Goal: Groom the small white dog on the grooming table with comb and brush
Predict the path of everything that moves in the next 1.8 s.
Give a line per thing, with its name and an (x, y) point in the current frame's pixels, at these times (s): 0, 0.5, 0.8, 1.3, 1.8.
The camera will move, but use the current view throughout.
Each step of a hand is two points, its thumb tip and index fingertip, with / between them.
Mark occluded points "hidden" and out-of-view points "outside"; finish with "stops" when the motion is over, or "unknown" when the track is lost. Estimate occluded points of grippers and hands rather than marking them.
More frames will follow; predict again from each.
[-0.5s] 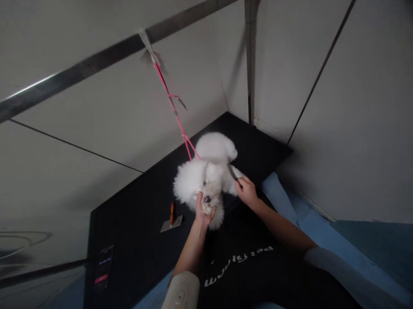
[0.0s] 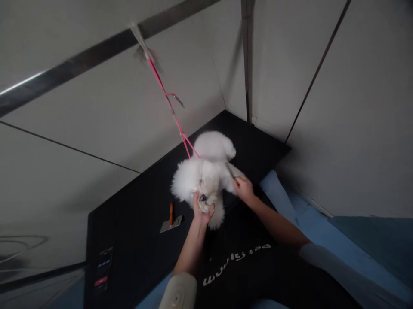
metal grooming comb: (231, 172) (223, 179) (216, 185) (223, 181) (218, 186)

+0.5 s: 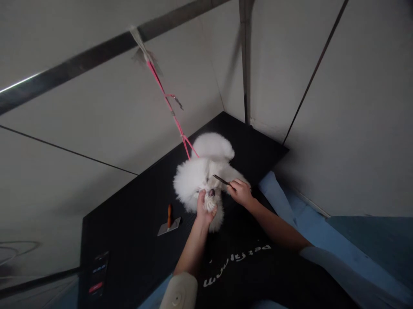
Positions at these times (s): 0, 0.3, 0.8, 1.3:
metal grooming comb: (222, 180) (215, 186) (222, 182) (218, 187)

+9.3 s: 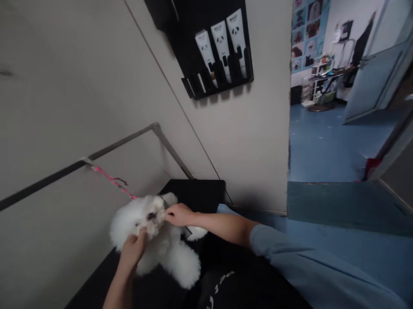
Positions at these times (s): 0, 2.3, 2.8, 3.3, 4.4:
metal grooming comb: (176, 215) (199, 203) stops
slicker brush with orange wooden handle: hidden hidden (131, 233) hidden (149, 214)
small fluffy white dog: hidden (160, 222) (162, 226) (160, 225) (149, 228)

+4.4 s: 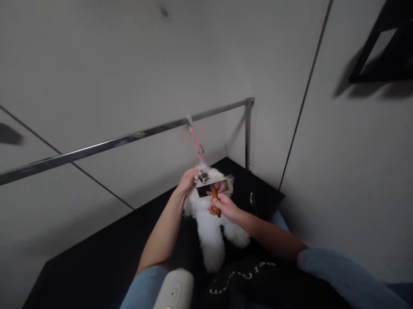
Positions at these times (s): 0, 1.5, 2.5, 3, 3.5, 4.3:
slicker brush with orange wooden handle: (214, 192) (205, 228) (204, 213) (212, 210) (211, 206) (210, 222)
left hand: (202, 169)/(205, 174) (201, 174)/(205, 179) (194, 183)/(194, 186) unknown
right hand: (209, 208)/(211, 211) (204, 221)/(206, 227) (206, 222)/(208, 227) (209, 216)/(214, 221) (211, 220)/(212, 225) (208, 223)/(209, 229)

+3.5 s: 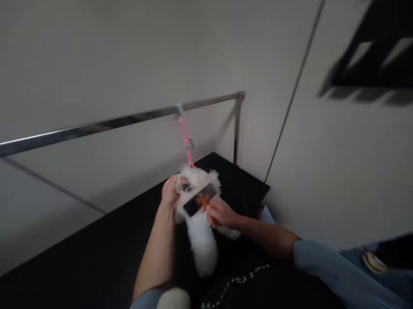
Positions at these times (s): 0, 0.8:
slicker brush with orange wooden handle: (202, 201) (201, 218)

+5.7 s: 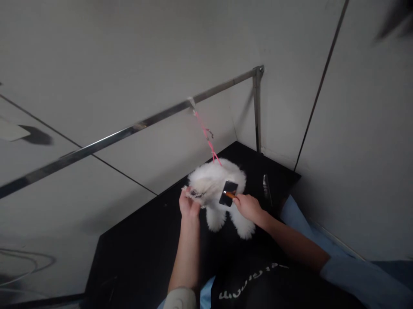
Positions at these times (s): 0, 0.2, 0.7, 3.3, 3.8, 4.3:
metal grooming comb: (267, 190) (267, 190) (267, 190) (205, 200) (206, 204) (211, 198)
slicker brush with orange wooden handle: (230, 195) (225, 191) (213, 183) (245, 197) stops
left hand: (186, 184)/(189, 186) (186, 181)/(188, 185) (184, 160)/(188, 171) (193, 207)/(190, 208) stops
right hand: (227, 198)/(229, 202) (227, 198)/(229, 202) (215, 197)/(218, 199) (218, 201)/(216, 204) (220, 198)/(219, 201) (220, 201)/(219, 203)

